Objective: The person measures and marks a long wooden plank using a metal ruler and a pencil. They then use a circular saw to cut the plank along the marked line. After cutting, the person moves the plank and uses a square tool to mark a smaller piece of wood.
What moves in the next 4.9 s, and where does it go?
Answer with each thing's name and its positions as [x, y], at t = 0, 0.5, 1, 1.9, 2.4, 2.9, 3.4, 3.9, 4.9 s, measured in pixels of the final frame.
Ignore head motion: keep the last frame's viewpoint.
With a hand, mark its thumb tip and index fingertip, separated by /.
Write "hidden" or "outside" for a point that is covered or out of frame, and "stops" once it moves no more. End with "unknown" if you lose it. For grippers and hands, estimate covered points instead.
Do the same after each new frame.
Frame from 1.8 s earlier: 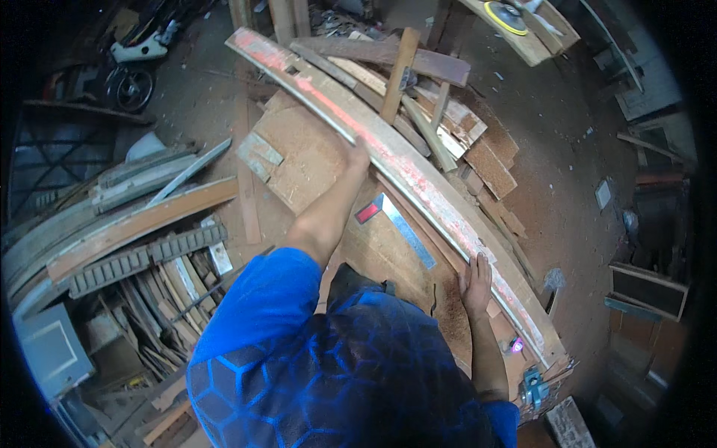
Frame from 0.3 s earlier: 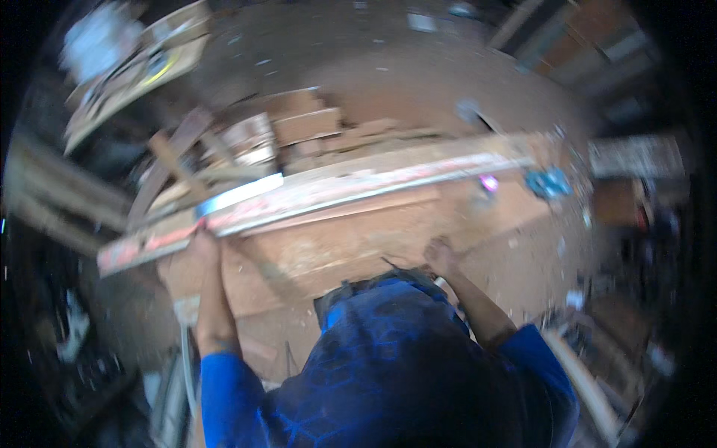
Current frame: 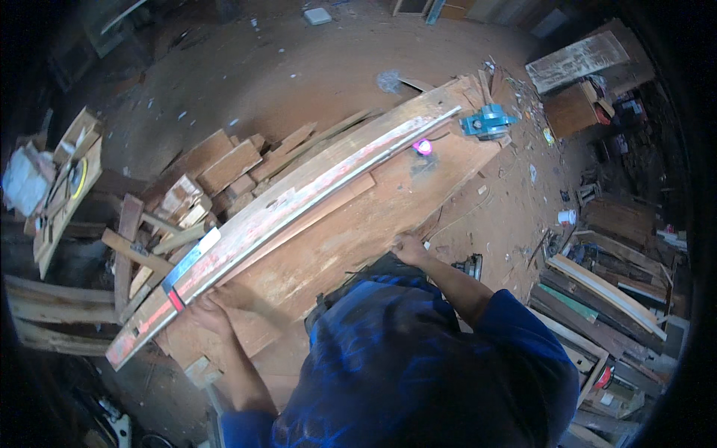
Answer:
teal electric planer: [487, 122] [487, 122] [485, 130] [569, 129] [541, 129] [460, 126] [470, 127] stops
pink tape measure: [422, 148] [422, 148] [422, 148] [406, 188] [406, 206] [422, 158] [471, 120] [469, 96] hidden
left hand: [203, 297]/[194, 296] [303, 300]/[302, 302] [403, 199]/[393, 195] [406, 203]/[392, 183] [416, 217]/[396, 209] [428, 163]/[400, 160] [471, 131]/[450, 119] [426, 211]/[411, 214] [284, 276]/[278, 283]
right hand: [392, 248]/[398, 242] [462, 148]/[466, 135] [498, 140]/[493, 131] [583, 137]/[580, 128] [553, 123]/[552, 127] [464, 125]/[466, 117] [467, 122]/[457, 117] [466, 100]/[462, 97] [428, 134]/[427, 125]

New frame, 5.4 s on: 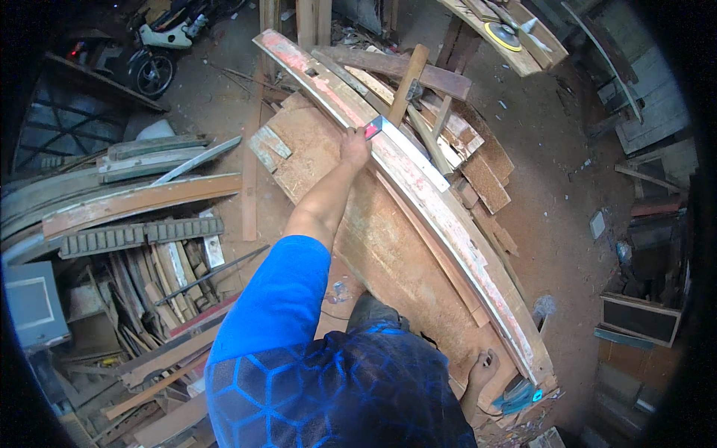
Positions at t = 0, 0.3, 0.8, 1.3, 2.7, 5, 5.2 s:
metal try square with red handle: [403, 143] [395, 160] [377, 238] [387, 325] [240, 287] [231, 284] [232, 284]
thick wooden beam with dark side: [174, 353] [174, 353] [174, 353] [174, 353] [159, 365] [179, 387] [179, 387]
short wooden block: hidden hidden hidden hidden hidden [279, 380] [268, 369]
left hand: [371, 142]/[363, 129] [360, 173]/[354, 164] [374, 281]/[375, 282] [375, 366]/[374, 359] [142, 375]/[141, 379] [284, 383]/[281, 384] [274, 378]/[273, 382]
right hand: [484, 353]/[490, 350] [470, 322]/[476, 319] [412, 261]/[415, 252] [407, 333]/[403, 327] [254, 303]/[255, 302] [232, 291]/[238, 288] [235, 293]/[241, 291]

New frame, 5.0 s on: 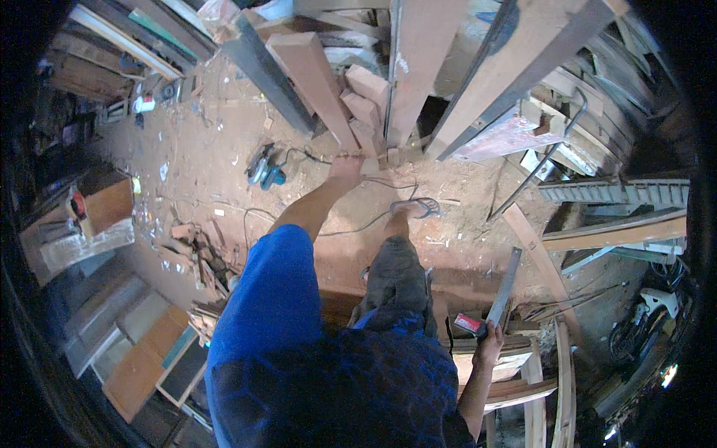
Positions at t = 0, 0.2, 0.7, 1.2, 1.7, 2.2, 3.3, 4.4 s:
metal try square with red handle: [501, 299] [498, 305] [494, 311] [490, 302] [484, 312] [424, 364] [419, 399] [419, 399]
long plank with worn pink paint: [518, 395] [518, 395] [518, 395] [518, 395] [518, 395] [518, 395] [381, 420] [364, 400]
short wooden block: [367, 164] [393, 166] [399, 130] [397, 126] hidden hidden hidden hidden
left hand: [361, 180]/[360, 164] [377, 173]/[371, 157] [384, 128]/[384, 111] [395, 165]/[379, 134] [419, 116]/[416, 94] [487, 194]/[479, 189] [472, 307]/[471, 296] [413, 288]/[417, 280]
right hand: [492, 324]/[489, 321] [487, 330]/[483, 326] [483, 332]/[479, 331] [478, 326]/[475, 322] [469, 333]/[467, 327] [412, 371]/[409, 365] [381, 402]/[373, 403] [262, 203]/[264, 200]

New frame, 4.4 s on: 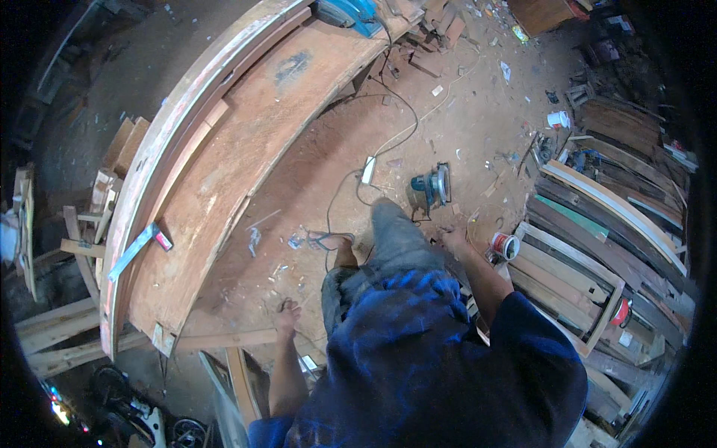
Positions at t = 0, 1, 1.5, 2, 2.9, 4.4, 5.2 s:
teal circular saw: [432, 187] [432, 187] [442, 195] [257, 191] [172, 284] [164, 292] [159, 287]
left hand: [289, 299]/[290, 298] [322, 286]/[317, 289] [320, 303]/[318, 304] [241, 279]/[243, 275] [175, 318]/[190, 302] [157, 310]/[153, 298] [157, 303]/[157, 294]
right hand: [440, 229]/[439, 230] [441, 198]/[446, 191] [445, 191]/[444, 181] [249, 226]/[228, 210] [201, 290]/[201, 284] [180, 303]/[172, 300] [171, 311]/[171, 301]

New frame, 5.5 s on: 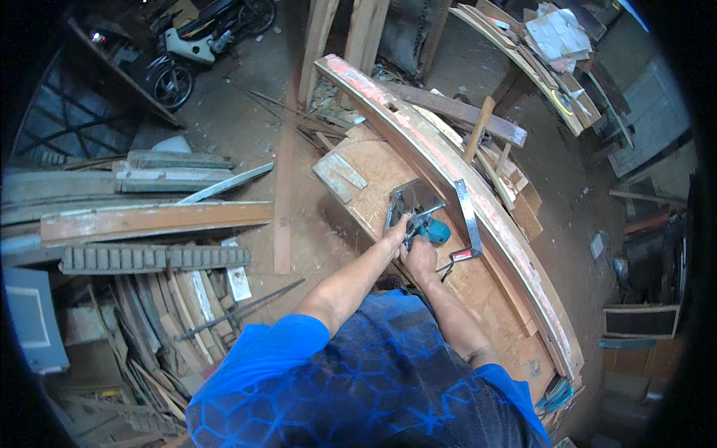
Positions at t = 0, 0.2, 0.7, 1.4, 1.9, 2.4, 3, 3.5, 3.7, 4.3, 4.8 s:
teal circular saw: [419, 218] [418, 219] [417, 219] [418, 220] [417, 220] [416, 220] [424, 221] [406, 231] [402, 245] [407, 253] [406, 252]
left hand: [410, 213]/[415, 224] [408, 214]/[413, 227] [402, 220]/[406, 233] [403, 221]/[404, 243] [401, 225]/[407, 232] [391, 226]/[397, 233] [437, 204]/[433, 201] [395, 220]/[405, 199] [391, 239]/[407, 218] [395, 250]/[412, 231] [403, 245]/[416, 228]
right hand: [403, 246]/[415, 246] [401, 246]/[412, 246] [401, 240]/[406, 252] [409, 243]/[398, 240] [422, 234]/[411, 241] [408, 237]/[410, 241] [412, 240]/[414, 243] [422, 236]/[431, 232] [404, 256]/[405, 257] [435, 251]/[438, 259] [440, 249]/[445, 252]

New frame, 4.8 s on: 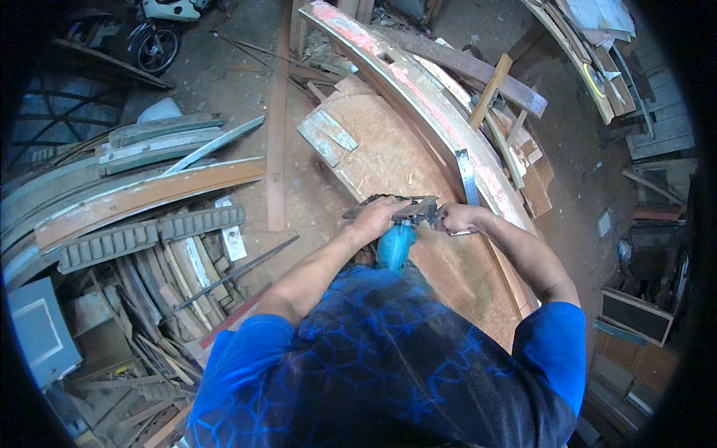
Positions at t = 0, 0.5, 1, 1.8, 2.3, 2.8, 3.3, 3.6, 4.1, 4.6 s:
teal circular saw: [397, 227] [398, 228] [402, 226] [397, 230] [396, 209] [394, 208] [397, 209] [399, 205] stops
left hand: [393, 220]/[408, 201] [395, 219]/[410, 200] [400, 216]/[412, 198] [386, 223]/[395, 204] [377, 197]/[375, 190] [365, 226]/[357, 222] [353, 205]/[351, 209] [357, 207]/[360, 205] [359, 214]/[363, 212] [366, 210]/[369, 213]
right hand: [434, 227]/[440, 230] [433, 218]/[442, 230] [436, 214]/[443, 223] [416, 247]/[420, 245] [412, 216]/[409, 221] [414, 216]/[414, 220] [421, 205]/[422, 213] [423, 178]/[423, 204] [402, 195]/[412, 197] [416, 234]/[419, 201]

